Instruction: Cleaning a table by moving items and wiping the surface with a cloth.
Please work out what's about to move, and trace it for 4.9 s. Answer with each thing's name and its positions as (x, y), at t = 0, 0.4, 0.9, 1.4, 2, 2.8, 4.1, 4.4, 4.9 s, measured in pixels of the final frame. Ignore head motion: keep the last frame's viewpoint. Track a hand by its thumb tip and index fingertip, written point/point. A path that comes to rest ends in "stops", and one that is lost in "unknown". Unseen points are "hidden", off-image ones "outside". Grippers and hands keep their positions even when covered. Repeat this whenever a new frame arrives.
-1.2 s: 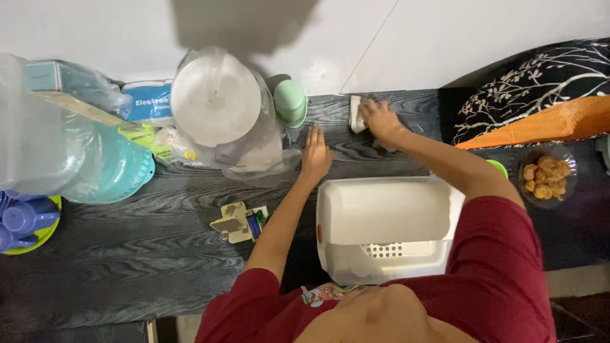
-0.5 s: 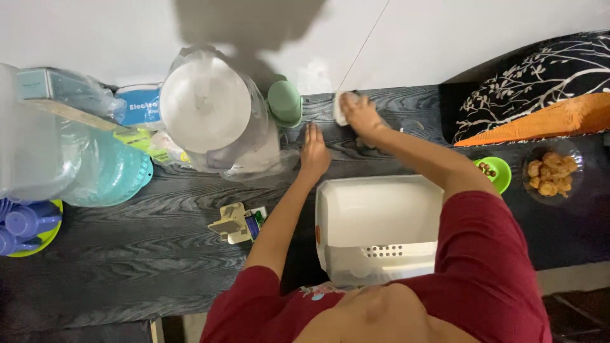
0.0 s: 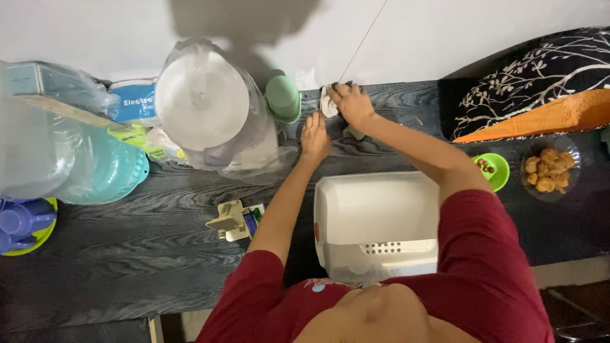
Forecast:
white and black checked cloth: (334, 103) (339, 107) (338, 108) (330, 108) (373, 107) (395, 103) (410, 99) (397, 99) (418, 121)
left hand: (327, 138)/(321, 114) (324, 135)/(322, 112) (328, 125)/(323, 96) (329, 136)/(325, 118) (323, 146)/(322, 120) stops
right hand: (343, 105)/(330, 92) (343, 105)/(339, 98) (347, 108)/(333, 94) (341, 109)/(331, 107) (383, 113)/(368, 100) (407, 106)/(390, 92) (419, 107)/(406, 90) (401, 99)/(393, 91) (423, 117)/(418, 111)

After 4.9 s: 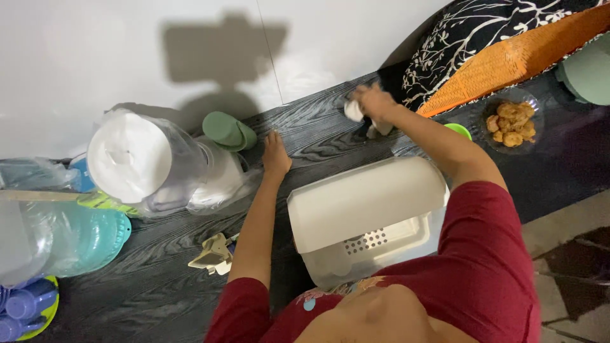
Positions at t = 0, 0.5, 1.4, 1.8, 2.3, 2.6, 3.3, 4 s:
white and black checked cloth: (359, 111) (366, 103) (348, 140) (356, 157) (322, 164) (324, 166) (362, 168) (382, 184)
left hand: (284, 157)/(275, 132) (290, 161)/(275, 134) (257, 222)/(266, 203) (266, 242)/(273, 224) (271, 238)/(284, 221) (270, 241)/(284, 223) (262, 250)/(277, 224) (295, 267)/(291, 240)
right hand: (362, 106)/(357, 102) (373, 109)/(357, 93) (351, 141)/(334, 140) (361, 161)/(342, 158) (328, 168)/(311, 170) (338, 174)/(320, 184) (363, 178)/(348, 179) (374, 195)/(365, 192)

